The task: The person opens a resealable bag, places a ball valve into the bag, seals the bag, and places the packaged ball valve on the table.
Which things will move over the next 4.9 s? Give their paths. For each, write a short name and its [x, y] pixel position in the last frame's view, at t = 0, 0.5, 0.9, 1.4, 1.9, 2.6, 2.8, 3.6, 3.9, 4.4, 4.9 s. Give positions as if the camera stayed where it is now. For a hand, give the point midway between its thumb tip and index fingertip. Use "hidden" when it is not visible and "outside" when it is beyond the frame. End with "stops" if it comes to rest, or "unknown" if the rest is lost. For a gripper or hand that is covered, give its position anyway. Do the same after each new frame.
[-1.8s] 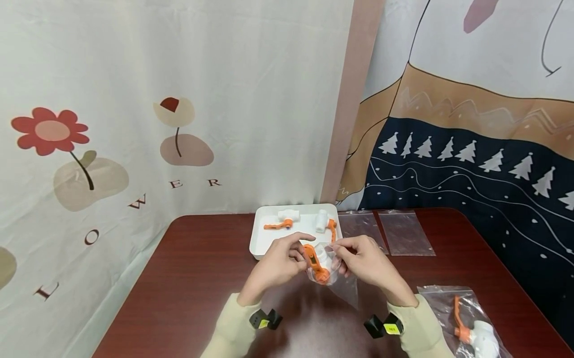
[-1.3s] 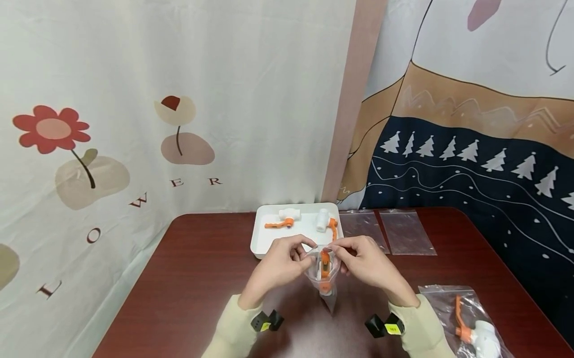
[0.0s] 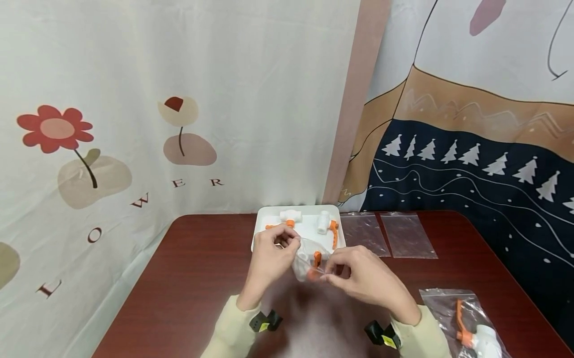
white ball valve with orange handle: [310, 266] [323, 284] [335, 283] [337, 281] [328, 273] [327, 271] [329, 273] [315, 273] [322, 278] stops
clear resealable bag: [312, 264] [321, 279] [332, 279] [335, 276] [328, 265] [328, 262] [329, 264] [321, 265] [323, 273] stops
left hand: [289, 241] [291, 244] [286, 257] [299, 261] [300, 251] [300, 241] [299, 246] [309, 246] [317, 252] stops
right hand: [316, 279] [323, 265] [333, 258] [336, 254] [341, 246] [342, 243] [341, 244] [335, 245] [323, 256] stops

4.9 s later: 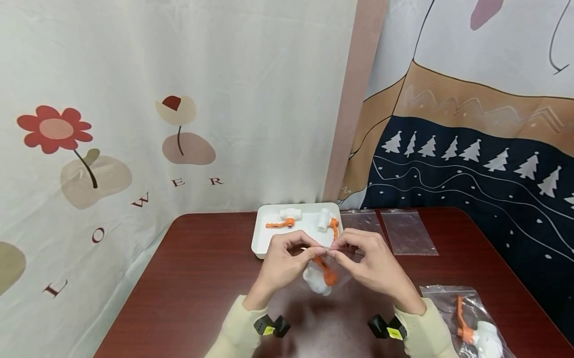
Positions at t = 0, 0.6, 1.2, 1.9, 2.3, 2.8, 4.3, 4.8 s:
white ball valve with orange handle: [321, 278] [322, 280] [316, 275] [312, 272] [311, 271] [307, 268] [318, 279] [317, 281]
clear resealable bag: [323, 273] [323, 274] [320, 268] [317, 265] [316, 264] [313, 259] [321, 273] [319, 275]
left hand: [317, 252] [319, 251] [312, 246] [307, 243] [305, 241] [298, 237] [319, 247] [318, 248]
right hand: [323, 256] [322, 255] [325, 251] [328, 250] [329, 249] [335, 248] [318, 253] [318, 255]

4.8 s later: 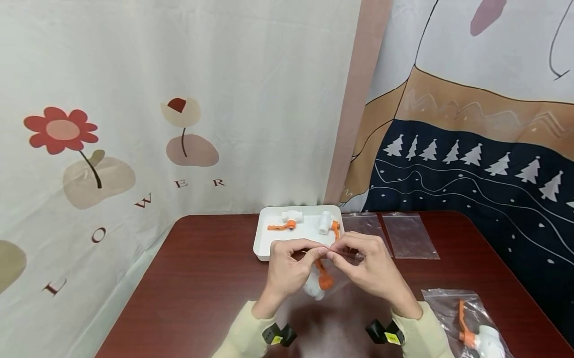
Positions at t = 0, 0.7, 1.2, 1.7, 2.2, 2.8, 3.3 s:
white ball valve with orange handle: [318, 282] [310, 276] [302, 270] [302, 268] [306, 268] [315, 269] [327, 271]
clear resealable bag: [321, 276] [316, 267] [311, 261] [311, 259] [311, 258] [320, 260] [332, 260]
left hand: [320, 249] [305, 240] [293, 233] [291, 231] [293, 231] stops
right hand: [320, 256] [327, 253] [334, 250] [336, 248] [318, 252] [312, 252] [322, 249]

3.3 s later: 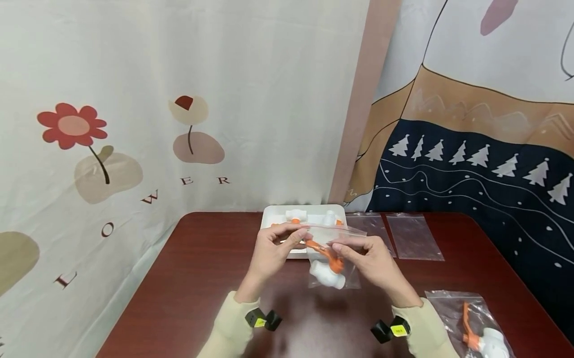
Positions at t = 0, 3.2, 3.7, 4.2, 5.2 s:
white ball valve with orange handle: [330, 270] hidden hidden [540, 339] [540, 339]
clear resealable bag: [335, 259] hidden hidden [532, 321] [532, 321]
left hand: [300, 232] [268, 253] stops

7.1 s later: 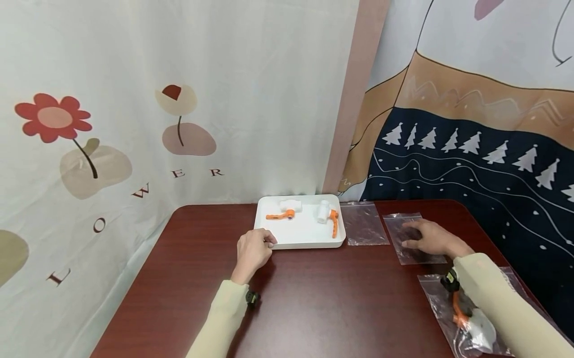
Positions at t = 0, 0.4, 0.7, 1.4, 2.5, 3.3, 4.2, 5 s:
clear resealable bag: [413, 239] [413, 239] [413, 238] [410, 239] [411, 236] [415, 228] [401, 225] [366, 235]
right hand: [395, 235] [411, 216] [417, 216] [413, 221] [411, 216] [414, 205] [400, 202] [361, 214]

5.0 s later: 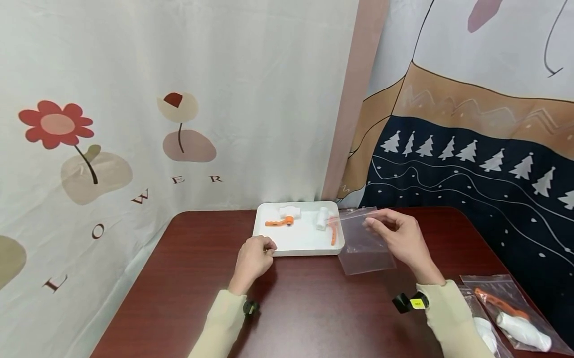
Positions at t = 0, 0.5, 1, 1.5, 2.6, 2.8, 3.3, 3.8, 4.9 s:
clear resealable bag: [364, 242] [341, 256] [329, 271] [328, 275] [317, 270] [316, 276] [320, 265] stops
left hand: [265, 251] [286, 242] [307, 249] [305, 258] [312, 260] [314, 263] [311, 257] [311, 256] [302, 258]
right hand: [359, 221] [335, 236] [318, 248] [316, 252] [306, 260] [305, 264] [309, 259] [312, 259] [319, 258]

